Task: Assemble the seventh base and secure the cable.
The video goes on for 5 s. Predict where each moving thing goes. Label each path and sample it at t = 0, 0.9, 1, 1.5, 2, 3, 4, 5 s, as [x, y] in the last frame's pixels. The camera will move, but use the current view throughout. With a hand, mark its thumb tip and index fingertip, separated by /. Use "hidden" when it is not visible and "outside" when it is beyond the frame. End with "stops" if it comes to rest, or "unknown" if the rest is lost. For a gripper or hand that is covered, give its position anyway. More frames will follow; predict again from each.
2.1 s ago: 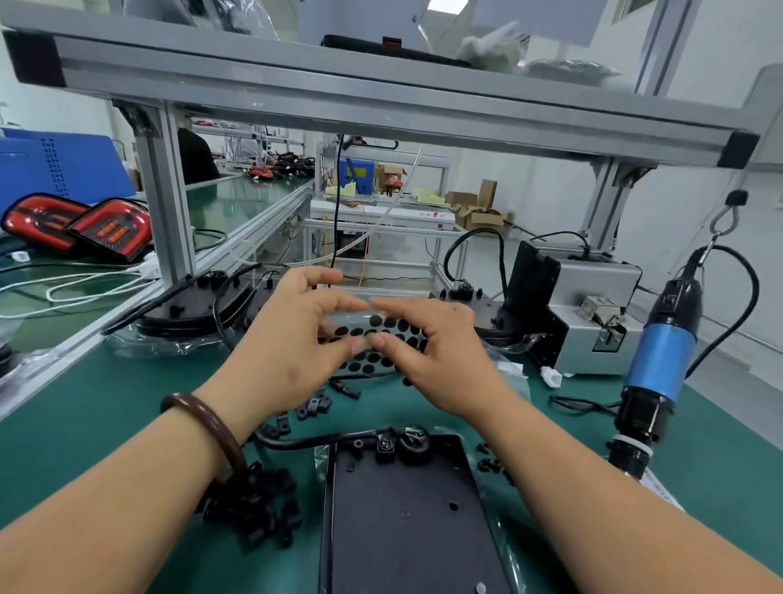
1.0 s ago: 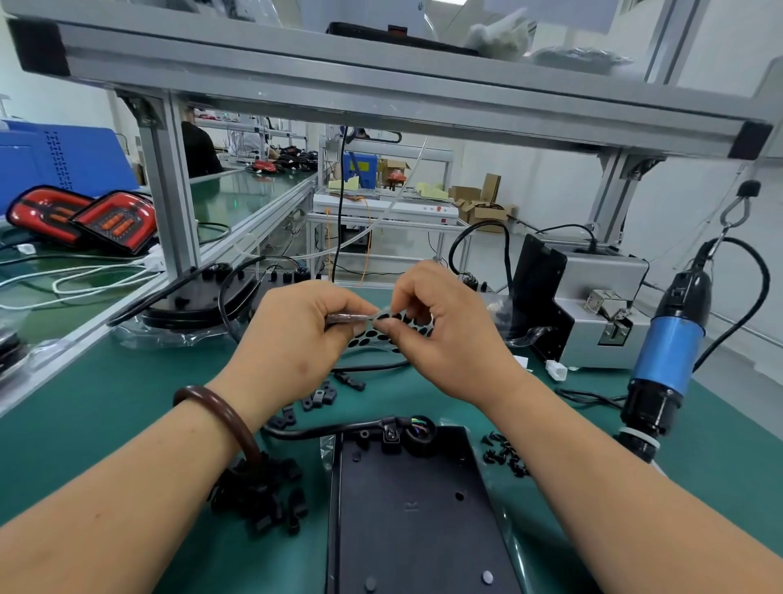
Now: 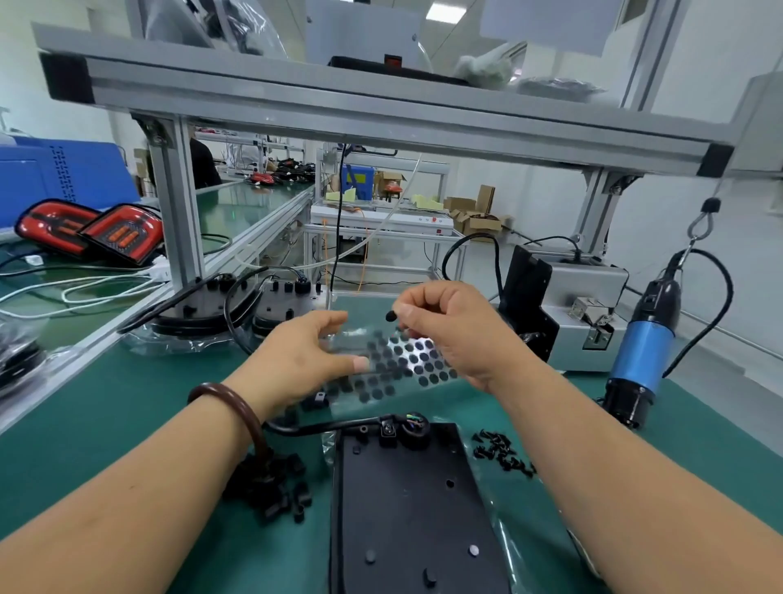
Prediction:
clear sheet of black adhesive pads: [394, 365] [442, 409] stops
small round black pad: [391, 316] [451, 469] [451, 469] [449, 469] [452, 474] [449, 477] [446, 480] hidden
left hand: [372, 365]/[351, 313] [423, 449]/[430, 436] [423, 451]/[428, 438] [422, 451]/[424, 449] [415, 452]/[416, 448] [410, 446]/[423, 458] [388, 442]/[392, 456] [450, 490]/[454, 508]
right hand: [394, 310]/[394, 319] [449, 471]/[455, 477] [451, 471]/[457, 477] [446, 470]/[454, 476] [451, 465]/[455, 466] [440, 443]/[448, 479] [434, 473]/[456, 488] [450, 454]/[450, 430]

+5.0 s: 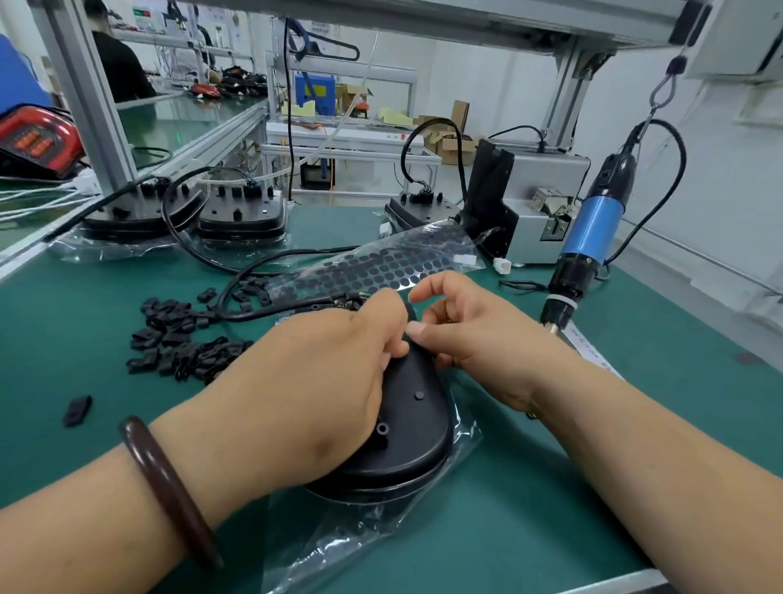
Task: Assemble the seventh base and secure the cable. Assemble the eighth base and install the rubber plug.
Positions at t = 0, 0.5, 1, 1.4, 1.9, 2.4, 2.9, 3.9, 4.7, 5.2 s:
black oval base with cable: [398, 402] [398, 402] [398, 402] [398, 402] [398, 402] [370, 395] [372, 392] hidden hidden outside
left hand: [395, 342]/[397, 353] [386, 332]/[374, 339] [297, 247]/[295, 241] [321, 26]/[322, 60] [385, 159]/[404, 106] [266, 298]/[221, 344] [320, 343]/[215, 312] unknown
right hand: [403, 327]/[403, 305] [400, 350]/[425, 381] [395, 351]/[389, 363] [423, 271]/[422, 303] [457, 217]/[438, 206] [420, 309]/[418, 317] [432, 337]/[418, 309] outside outside [76, 136]/[79, 159]

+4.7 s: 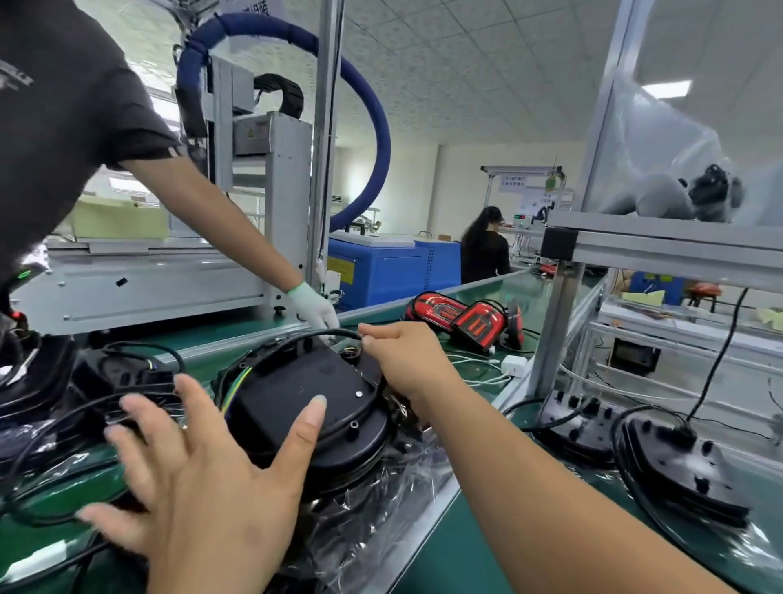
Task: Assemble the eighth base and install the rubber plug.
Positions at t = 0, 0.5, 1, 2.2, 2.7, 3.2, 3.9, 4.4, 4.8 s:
black oval base with cable: [308, 407] [432, 384] hidden hidden hidden hidden hidden hidden hidden
black oval base with cable: [685, 468] [685, 468] [693, 465] outside outside outside stops
left hand: [339, 391]/[187, 365] [683, 422]/[617, 331] [672, 466]/[640, 444] [758, 374]/[772, 355] outside outside outside outside outside
right hand: [367, 339]/[356, 326] [608, 394]/[619, 422] [735, 485]/[750, 489] outside outside outside outside outside outside

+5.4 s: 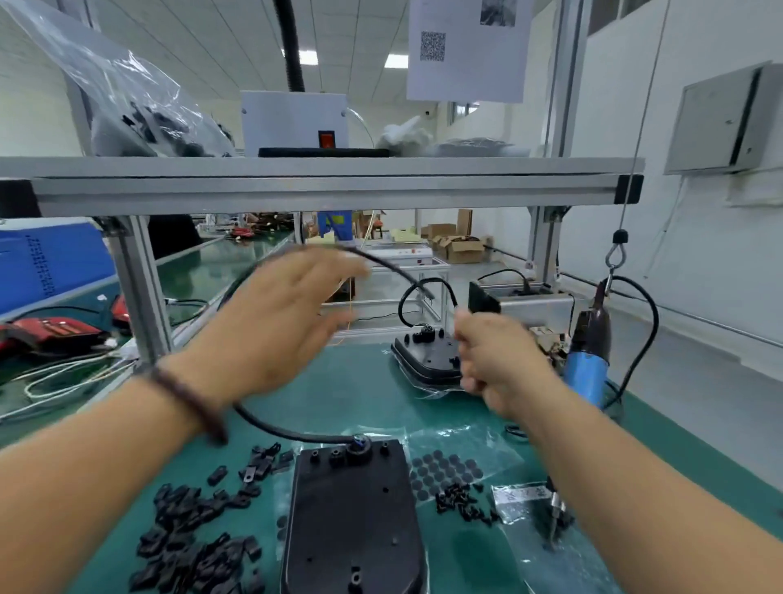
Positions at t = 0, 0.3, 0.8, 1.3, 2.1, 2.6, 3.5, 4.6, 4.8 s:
small black cable clamp: hidden hidden hidden hidden hidden hidden [369, 407] [358, 448] [357, 449]
left hand: [361, 314]/[367, 271] [341, 440]/[357, 416] [363, 462]/[375, 447] [212, 437]/[224, 428] [312, 425]/[330, 424] [333, 416]/[358, 418] [372, 415]/[376, 401] [358, 461]/[355, 474] [356, 461]/[355, 482]
right hand: [452, 320]/[456, 339] [400, 408]/[391, 431] [396, 434]/[401, 457] [383, 410]/[388, 433] [382, 432]/[386, 453] [395, 432]/[398, 452] [372, 404]/[367, 416] [357, 452]/[344, 441] [352, 452]/[342, 446]

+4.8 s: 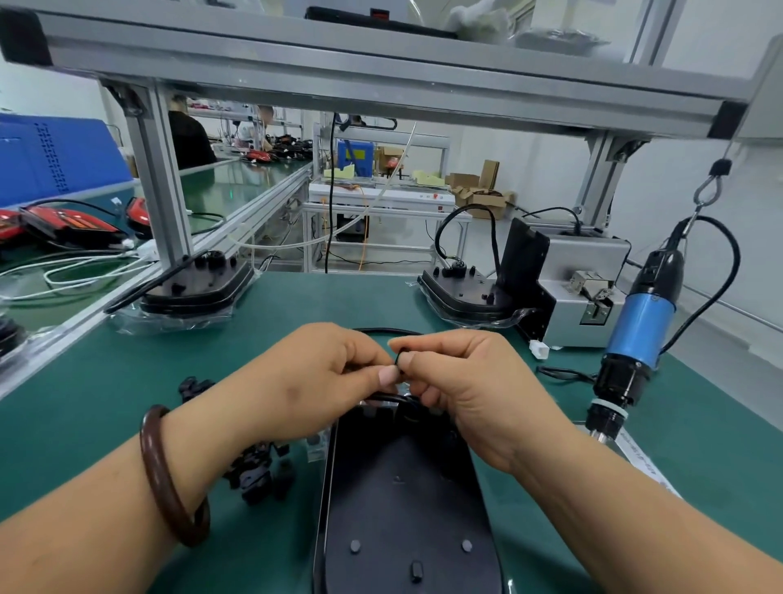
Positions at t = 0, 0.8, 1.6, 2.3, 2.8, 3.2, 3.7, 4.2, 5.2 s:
small black cable clamp: [399, 359] [393, 351] [393, 384] [381, 392] [385, 402] [385, 399] [385, 399] [386, 399] hidden
small black screw: hidden hidden hidden hidden hidden hidden hidden [483, 394] [386, 388]
left hand: [397, 371]/[394, 391] [396, 362]/[382, 383] [377, 390]/[380, 392] [375, 384]/[379, 389] [379, 406]/[400, 393] [382, 403]/[396, 394] [381, 403]/[390, 401] [380, 404]/[385, 406] [395, 407]/[385, 405]
right hand: [394, 362]/[385, 352] [405, 358]/[389, 345] [388, 377]/[395, 375] [378, 384]/[390, 405] [470, 306]/[472, 324] [492, 396]/[494, 406] [485, 402]/[485, 414] [486, 378]/[488, 397] [389, 386]/[388, 395]

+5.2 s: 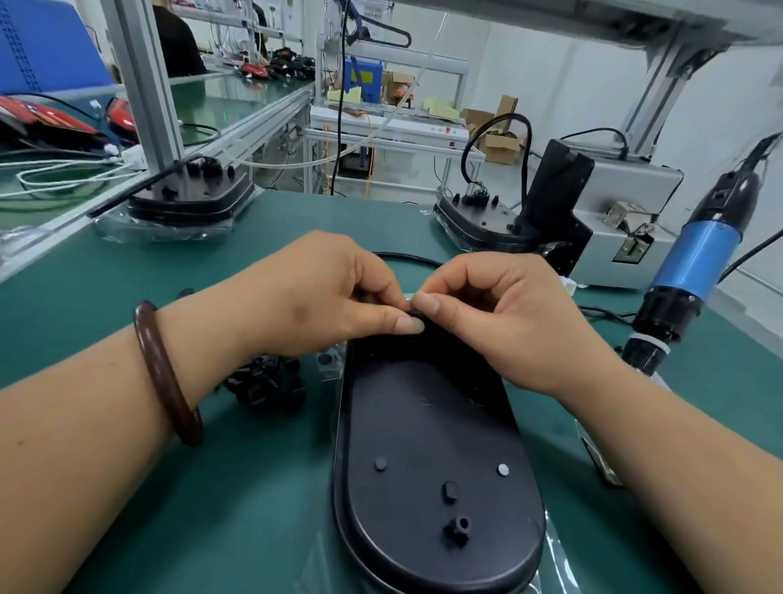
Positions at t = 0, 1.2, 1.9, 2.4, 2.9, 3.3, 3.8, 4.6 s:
small black cable clamp: hidden [398, 322] [401, 324] [414, 321] stops
small black screw: [412, 305] [402, 317] [405, 318] [426, 320] [425, 320] hidden hidden hidden
blue and black electric screwdriver: [697, 260] [697, 260] [697, 260] [697, 260] [697, 260] [697, 260] [691, 261] outside
left hand: [422, 326]/[409, 325] [398, 322]/[406, 325] [404, 335]/[420, 316] [420, 347]/[441, 318] [418, 350]/[430, 322] [427, 358]/[429, 321] [425, 355]/[430, 321] [421, 345]/[424, 321]
right hand: [415, 303]/[415, 312] [409, 321]/[417, 329] [417, 332]/[436, 345] [432, 346]/[426, 350] [437, 343]/[420, 341] [455, 307]/[440, 303] [735, 190]/[766, 206] [700, 41]/[726, 63]

